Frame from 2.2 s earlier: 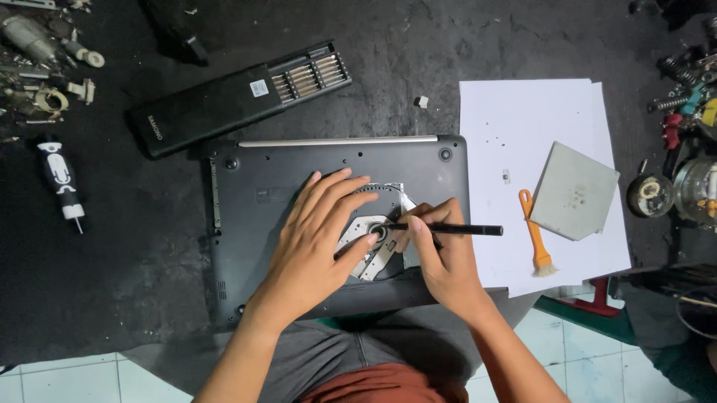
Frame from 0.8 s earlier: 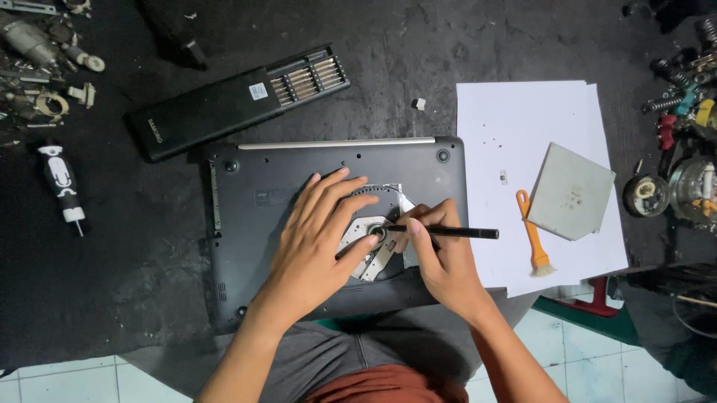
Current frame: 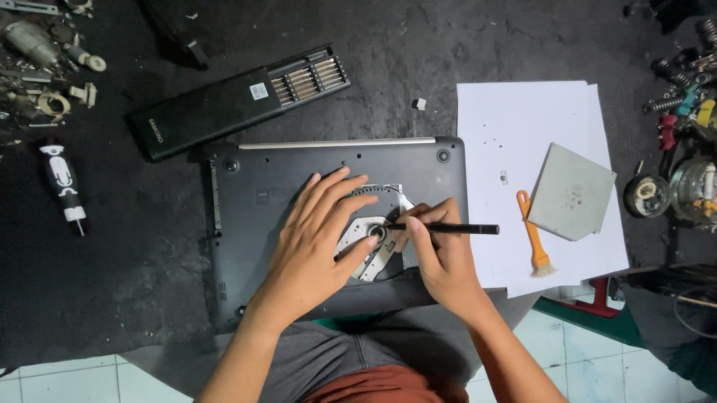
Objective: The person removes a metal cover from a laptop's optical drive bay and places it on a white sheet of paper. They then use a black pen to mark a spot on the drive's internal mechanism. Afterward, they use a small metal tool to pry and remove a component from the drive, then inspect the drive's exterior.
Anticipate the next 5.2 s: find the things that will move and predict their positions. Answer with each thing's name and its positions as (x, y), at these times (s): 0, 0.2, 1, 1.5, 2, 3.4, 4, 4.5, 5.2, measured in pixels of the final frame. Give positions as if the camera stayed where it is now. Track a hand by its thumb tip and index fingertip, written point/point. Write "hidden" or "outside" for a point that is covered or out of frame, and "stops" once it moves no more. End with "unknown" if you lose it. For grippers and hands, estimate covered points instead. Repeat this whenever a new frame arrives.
black pen-shaped precision screwdriver: (446, 227) (445, 229) (448, 227) (444, 230) (454, 224) (542, 257) (528, 261) (511, 241) (499, 222)
laptop optical drive: (373, 237) (373, 238) (373, 237) (372, 239) (373, 240) (378, 243) (383, 257) (390, 250) (391, 242)
left hand: (374, 237)/(376, 202) (373, 236)/(376, 202) (376, 239)/(377, 204) (373, 236)/(376, 206) (383, 245)/(381, 201) (381, 241)/(378, 214) (395, 260)/(396, 197) (395, 248)/(395, 193) (402, 262)/(399, 197)
right hand: (413, 218)/(421, 231) (411, 221)/(418, 232) (416, 218)/(421, 229) (411, 221)/(419, 235) (425, 215)/(426, 229) (532, 241)/(509, 268) (518, 245)/(507, 272) (498, 246)/(519, 216) (489, 234)/(518, 203)

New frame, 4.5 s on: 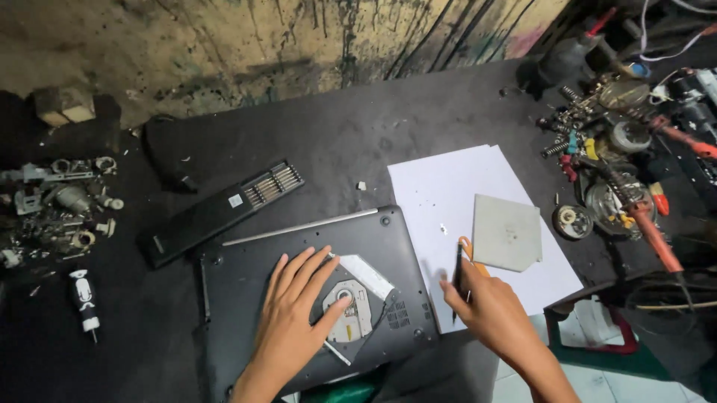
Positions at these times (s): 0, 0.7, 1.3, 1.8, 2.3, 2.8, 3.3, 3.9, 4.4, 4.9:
black pen-shaped precision screwdriver: (457, 282) (444, 268) (426, 273) stops
left hand: (348, 303)/(340, 259) (360, 316)/(347, 262) (318, 281)/(323, 264) (317, 279)/(324, 269) (314, 269)/(320, 263) (311, 270)/(318, 265) (310, 281)/(316, 271) (372, 332)/(375, 328) (345, 364)/(361, 373) unknown
right hand: (443, 288)/(456, 259) (435, 280)/(452, 249) (489, 240)/(492, 245) (454, 225)/(455, 225) (451, 183)/(442, 179) (424, 190)/(430, 193) (414, 226)/(409, 230) (379, 335)/(370, 340) (428, 287)/(421, 280) (425, 271)/(445, 272)

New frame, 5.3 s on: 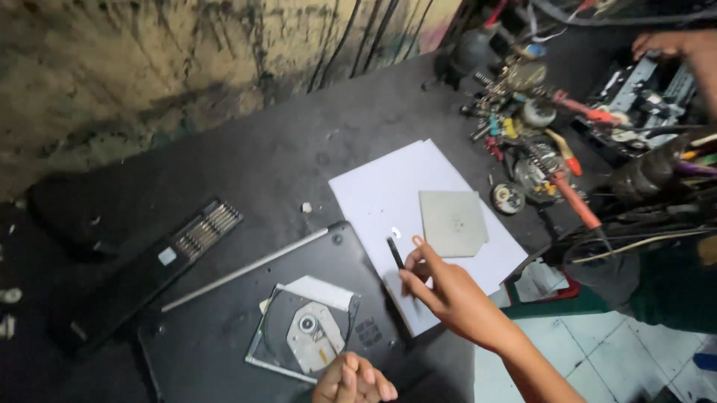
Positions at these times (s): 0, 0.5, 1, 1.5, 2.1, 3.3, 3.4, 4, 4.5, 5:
black pen-shaped precision screwdriver: (403, 269) (473, 393) outside outside (426, 381) (428, 371) (439, 367) (429, 393) (431, 379) (421, 345)
left hand: (349, 370)/(358, 374) (355, 386)/(366, 387) (356, 391)/(369, 401) (354, 382)/(370, 390) (348, 378)/(363, 379) (354, 364)/(366, 367) (353, 364)/(365, 365) (351, 372)/(369, 378) (342, 370)/(358, 371) (326, 375)/(319, 336)
right hand: (407, 278)/(408, 248) (522, 380)/(419, 386) outside/(413, 397) outside/(405, 393) (435, 391)/(412, 377) (424, 383)/(402, 364) (428, 373)/(399, 361) outside/(414, 378) (405, 401)/(421, 364) (395, 345)/(463, 337)

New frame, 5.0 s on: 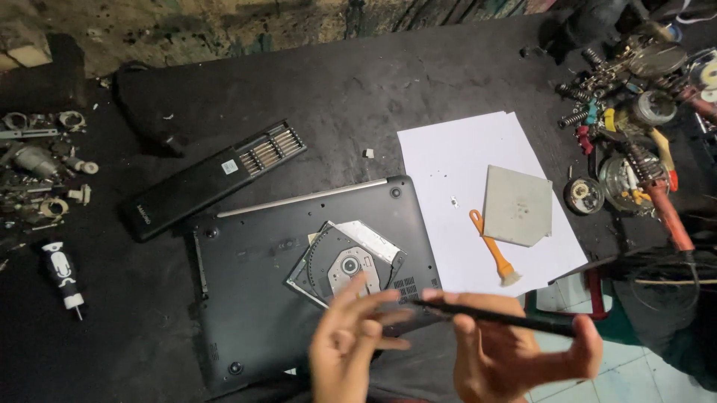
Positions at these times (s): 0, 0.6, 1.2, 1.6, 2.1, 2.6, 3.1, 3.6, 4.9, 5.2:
black pen-shaped precision screwdriver: (495, 317) (393, 244) (378, 252) (371, 251) (375, 248) (371, 249) (370, 254) (372, 250) (372, 254) (418, 239)
left hand: (371, 321)/(364, 283) (343, 282)/(323, 240) (341, 283)/(322, 240) (344, 286)/(327, 243) (349, 291)/(326, 243) (348, 292)/(334, 248) (347, 292)/(339, 254) stops
right hand: (460, 310)/(559, 319) (379, 255)/(403, 232) (374, 263)/(380, 250) (370, 262)/(376, 240) (367, 269)/(373, 241) (360, 269)/(375, 248) (363, 266)/(373, 252) (367, 261)/(378, 241) (371, 261)/(377, 256) (397, 259)/(442, 226)

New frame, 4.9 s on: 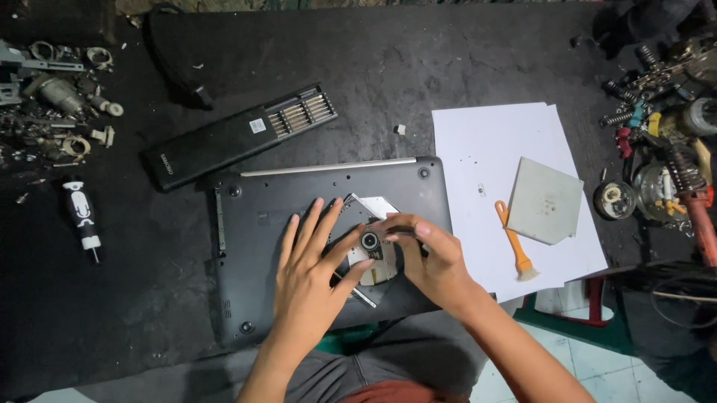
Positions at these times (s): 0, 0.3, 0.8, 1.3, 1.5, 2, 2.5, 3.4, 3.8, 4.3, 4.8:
black pen-shaped precision screwdriver: (399, 229) (452, 220) (476, 246) (467, 246) stops
laptop optical drive: (365, 250) (366, 251) (372, 250) (367, 247) (356, 248) (354, 242) (350, 236) (354, 229) (357, 240) (368, 286) (368, 337)
gray metal drive cover: (544, 200) (544, 200) (544, 200) (551, 202) (550, 201) (554, 202) (560, 204) (368, 263) (363, 261) (372, 297) (371, 341)
left hand: (370, 264)/(368, 227) (370, 263)/(367, 228) (385, 295)/(372, 230) (368, 303)/(352, 217) (353, 300)/(344, 210) (333, 294)/(346, 204) (324, 236)/(308, 191) (327, 261)/(334, 229) (317, 263)/(328, 238) (328, 310)/(337, 287) (346, 349)/(355, 322)
right hand: (399, 236)/(416, 229) (429, 236)/(489, 205) (475, 260)/(486, 212) (566, 226)/(599, 218) (541, 223)/(601, 209) (541, 226)/(623, 196) (595, 223)/(612, 205) (399, 243)/(389, 223) (390, 243)/(399, 222) (410, 277)/(435, 248) (420, 315)/(407, 314)

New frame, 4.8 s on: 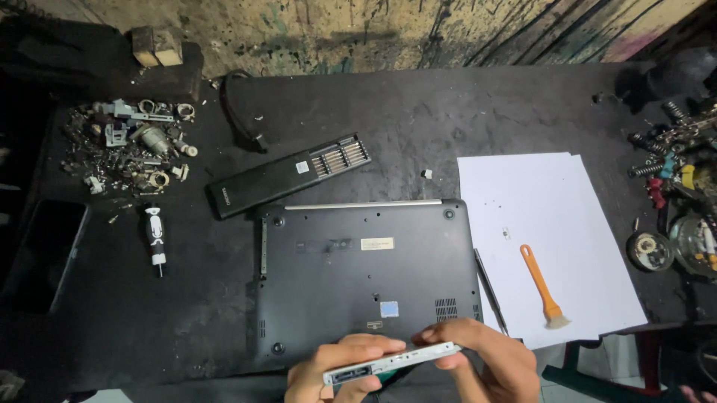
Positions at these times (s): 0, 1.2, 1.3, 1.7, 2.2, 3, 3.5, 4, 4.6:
laptop optical drive: (392, 362) (347, 342) (348, 342) (394, 300) (413, 341) (412, 303) (398, 305) (402, 301) (401, 295)
gray metal drive cover: (394, 368) (359, 357) (359, 356) (395, 306) (416, 353) (409, 312) (392, 310) (393, 305) (392, 298)
left hand: (372, 370)/(381, 347) (307, 345)/(306, 332) (311, 343)/(311, 333) (357, 333)/(353, 297) (401, 365)/(390, 345) (381, 317)/(397, 297) (356, 315)/(395, 291) (357, 314)/(390, 294) (352, 306)/(388, 289)
right hand: (440, 344)/(429, 344) (433, 356)/(410, 344) (435, 352)/(415, 344) (453, 301)/(427, 299) (445, 339)/(445, 301) (407, 306)/(384, 307) (403, 305)/(383, 310) (396, 306)/(379, 310) (392, 297)/(372, 306)

